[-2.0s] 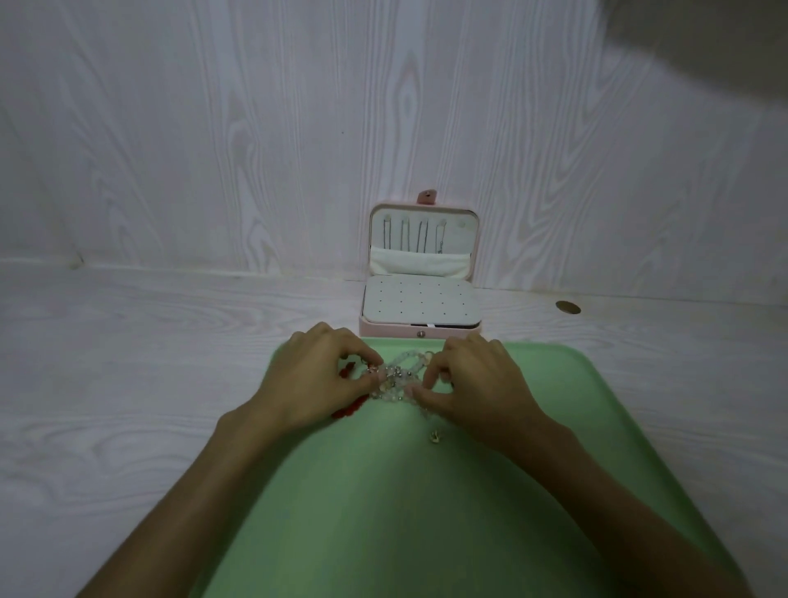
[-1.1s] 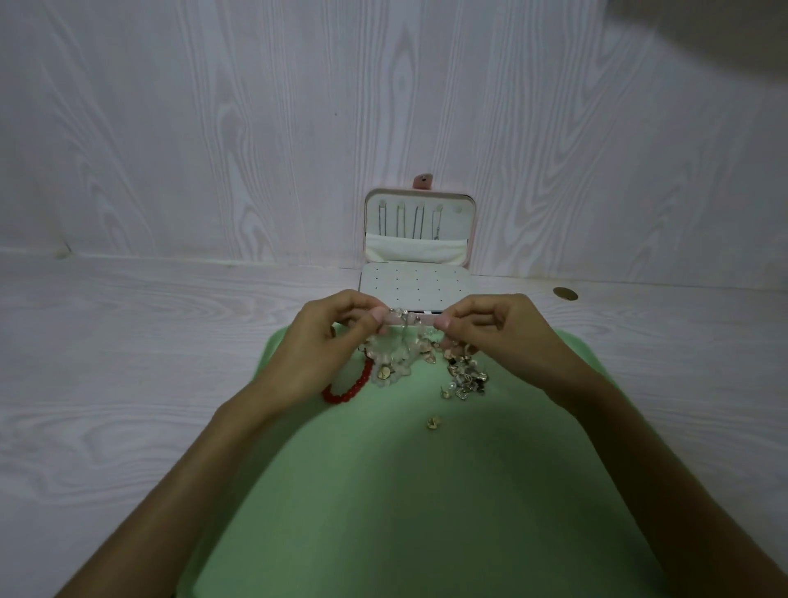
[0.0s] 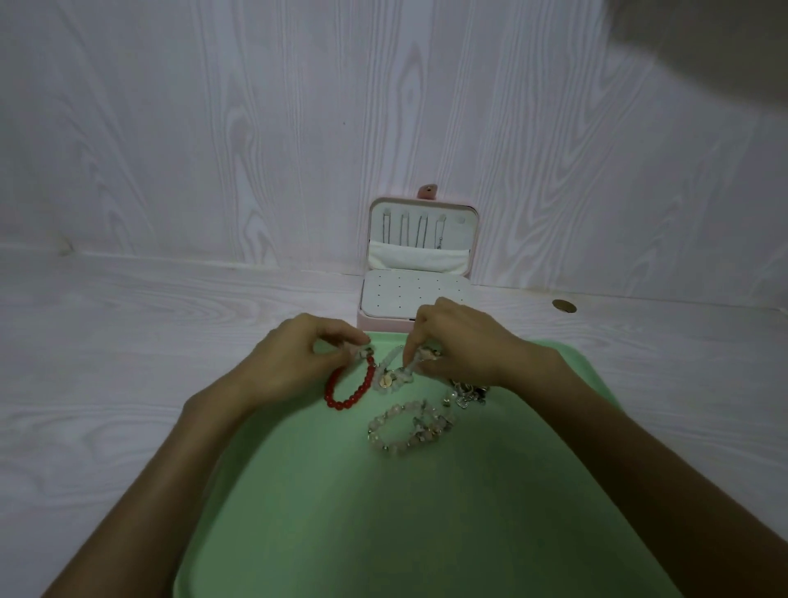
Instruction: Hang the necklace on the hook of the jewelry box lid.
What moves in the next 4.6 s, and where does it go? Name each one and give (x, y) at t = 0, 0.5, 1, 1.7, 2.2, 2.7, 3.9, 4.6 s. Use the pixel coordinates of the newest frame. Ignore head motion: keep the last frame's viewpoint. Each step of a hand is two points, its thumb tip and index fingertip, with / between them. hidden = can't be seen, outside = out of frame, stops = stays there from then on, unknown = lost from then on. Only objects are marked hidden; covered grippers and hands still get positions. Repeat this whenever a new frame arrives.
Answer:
pink bead charm bracelet: (408, 427) (408, 427) (408, 427) (397, 401) (401, 413) stops
translucent white bead bracelet: (400, 369) (413, 381) (416, 363) (519, 331) (494, 407) stops
red bead bracelet: (350, 379) (340, 383) (337, 389) (360, 392) stops
thin silver chain necklace: hidden hidden hidden (469, 383) (479, 387) (480, 395) (446, 378) (491, 303)
left hand: (361, 348)/(376, 342) (333, 366)/(345, 355) (354, 346)/(375, 335) (397, 373)/(404, 372) (483, 399)/(477, 383) (436, 366)/(453, 368) (434, 356)/(444, 352) (497, 307)/(491, 280)
right hand: (410, 364)/(395, 359) (433, 346)/(409, 354) (413, 336)/(416, 336) (522, 292)/(510, 295) (484, 394)/(482, 386) (502, 393)/(507, 395) (460, 354)/(453, 365) (495, 237)/(483, 246)

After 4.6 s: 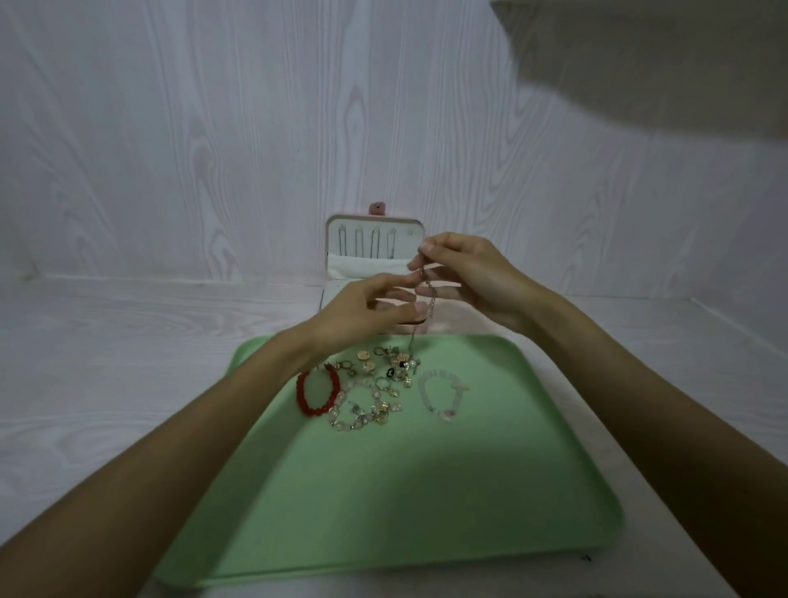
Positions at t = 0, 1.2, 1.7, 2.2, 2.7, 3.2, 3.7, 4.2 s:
thin silver chain necklace: (424, 302) (416, 285) (421, 297) (411, 299) (419, 235) (419, 250) (419, 256) (414, 243)
left hand: (426, 305)/(425, 283) (384, 349)/(384, 340) (372, 328)/(375, 329) (368, 299)/(369, 298) (401, 236)/(404, 235) (409, 245)/(414, 240) (404, 245)/(409, 234) (402, 249)/(398, 242)
right hand: (422, 246)/(413, 254) (461, 246)/(461, 267) (471, 254)/(471, 278) (452, 304)/(457, 309) (428, 219)/(423, 229) (427, 229)/(426, 240) (428, 226)/(425, 236) (424, 214)/(421, 220)

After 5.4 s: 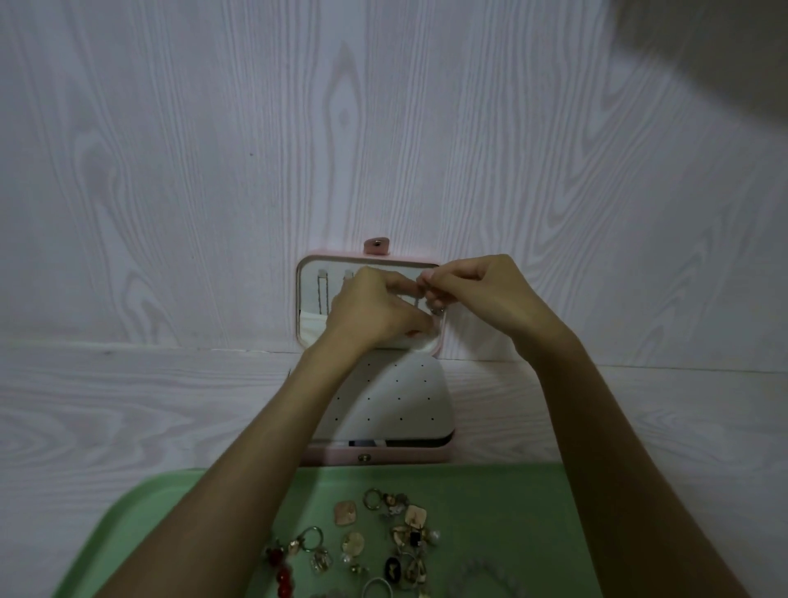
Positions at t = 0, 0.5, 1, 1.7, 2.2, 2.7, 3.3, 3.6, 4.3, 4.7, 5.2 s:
thin silver chain necklace: (419, 300) (418, 300) (429, 303) (427, 316) (426, 315) (423, 311) (420, 324) (421, 324) (425, 305) (427, 298) (425, 298)
left hand: (436, 322)/(430, 297) (436, 310)/(429, 313) (425, 286)/(433, 289) (427, 295)/(426, 290) (427, 300)/(423, 293) (415, 294)/(421, 291) (421, 295)/(410, 294) (422, 299)/(414, 291) (416, 282)/(421, 277) (416, 263)/(417, 263) (396, 274)/(408, 277)
right hand: (426, 270)/(418, 280) (417, 273)/(411, 279) (439, 305)/(430, 304) (428, 324)/(424, 323) (422, 316)/(428, 303) (430, 297)/(430, 297) (442, 309)/(428, 310) (421, 312)/(425, 311) (443, 275)/(435, 283) (438, 268)/(436, 266) (443, 270)/(439, 268)

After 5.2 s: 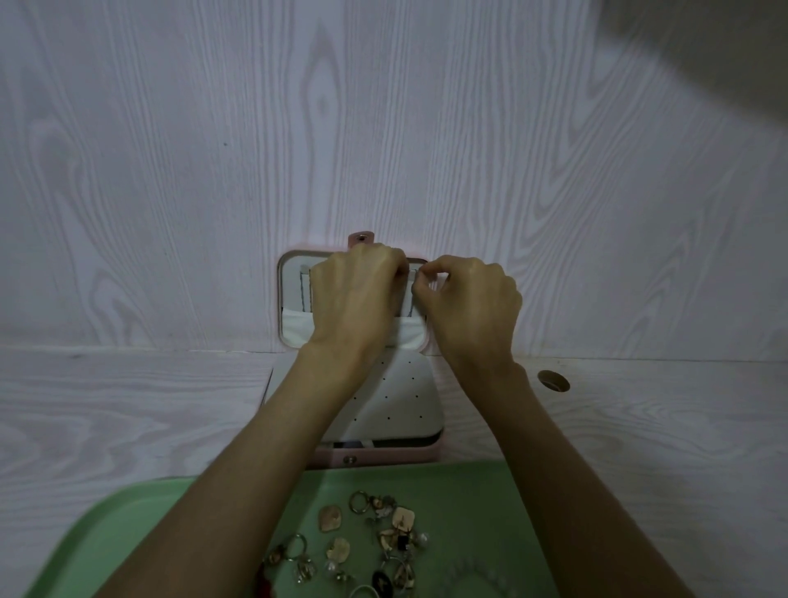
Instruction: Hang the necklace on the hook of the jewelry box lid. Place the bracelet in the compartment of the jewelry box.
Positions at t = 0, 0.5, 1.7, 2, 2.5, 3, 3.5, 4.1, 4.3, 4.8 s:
white perforated jewelry box divider flap: (382, 398) (382, 398) (382, 398) (382, 398) (350, 402) (357, 341) (357, 304) stops
left hand: (381, 269)/(394, 272) (390, 282)/(402, 263) (228, 426)/(236, 421) (244, 554)/(265, 534) (258, 457)/(261, 451) (280, 351)/(268, 328) (283, 286)/(289, 321) (281, 323)/(260, 313) (262, 404)/(267, 385) (288, 576)/(301, 552)
right hand: (429, 264)/(425, 262) (443, 301)/(424, 301) (450, 439)/(431, 438) (441, 545)/(415, 536) (435, 430)/(440, 453) (431, 357)/(439, 336) (420, 294)/(426, 316) (422, 321)/(436, 324) (410, 425)/(409, 427) (422, 554)/(390, 539)

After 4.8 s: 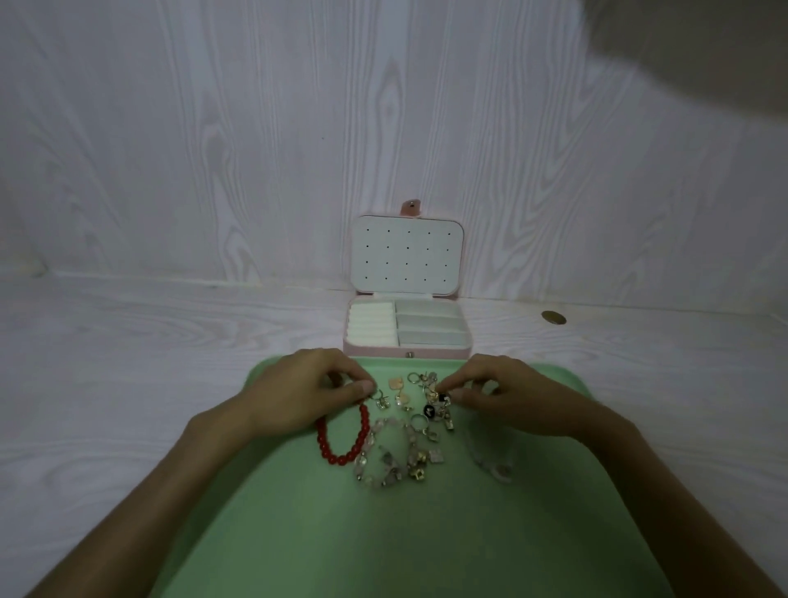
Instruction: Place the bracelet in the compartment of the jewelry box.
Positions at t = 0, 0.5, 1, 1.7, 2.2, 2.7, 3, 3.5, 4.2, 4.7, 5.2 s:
red bead bracelet: (343, 432) (334, 419) (351, 422) (341, 428) stops
silver ring with ornament: (419, 423) (419, 423) (411, 407) (382, 277) (365, 273) (370, 290) (372, 279) (369, 298) (366, 305) stops
left hand: (376, 386)/(379, 384) (340, 393)/(357, 386) (381, 390)/(402, 370) (376, 282)/(383, 275) (368, 268)/(364, 266) (374, 281)/(367, 283) (373, 272)/(367, 272) (368, 293)/(365, 290) (356, 301)/(367, 299) (356, 302)/(372, 299) (355, 339)/(369, 334)
right hand: (450, 390)/(430, 386) (429, 406)/(415, 387) (411, 412)/(406, 407) (386, 267)/(381, 267) (371, 266)/(366, 265) (379, 299)/(374, 283) (372, 286)/(375, 273) (372, 298)/(365, 291) (377, 302)/(364, 298) (395, 297)/(370, 302) (430, 343)/(410, 344)

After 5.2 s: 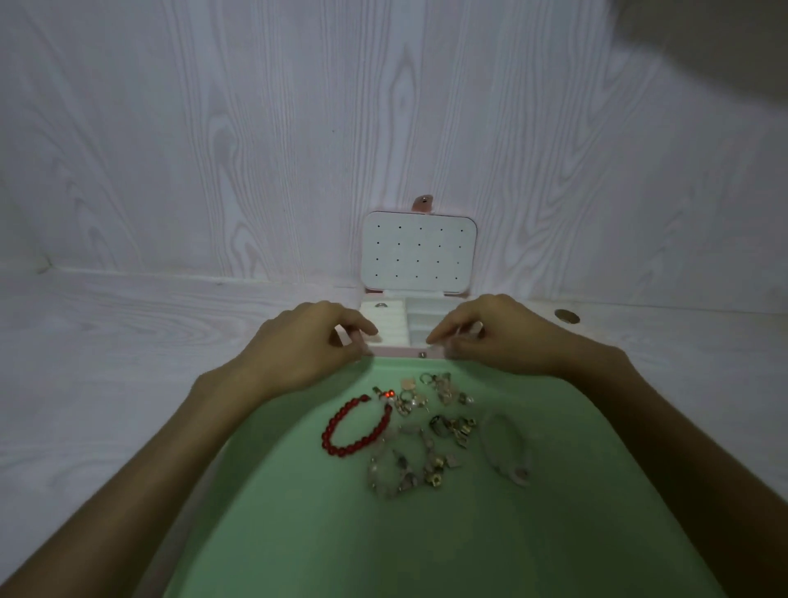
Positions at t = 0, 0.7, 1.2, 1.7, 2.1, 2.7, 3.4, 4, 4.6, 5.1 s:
thin silver ring: hidden (444, 425) (438, 420) (410, 409) (411, 403) (384, 292) (379, 309) stops
left hand: (368, 338)/(382, 333) (410, 422)/(400, 403) (391, 427)/(402, 411) (406, 400)/(415, 404) (413, 398)/(422, 390) (381, 298)/(382, 291) (364, 312)/(376, 309) (363, 312)/(377, 308) (360, 310)/(380, 299) (362, 443)/(337, 420)
right hand: (444, 342)/(424, 343) (447, 439)/(434, 406) (436, 428)/(438, 424) (415, 419)/(410, 404) (417, 411)/(416, 395) (392, 285)/(388, 276) (384, 305)/(379, 299) (405, 300)/(390, 300) (412, 308)/(392, 303) (385, 388)/(361, 391)

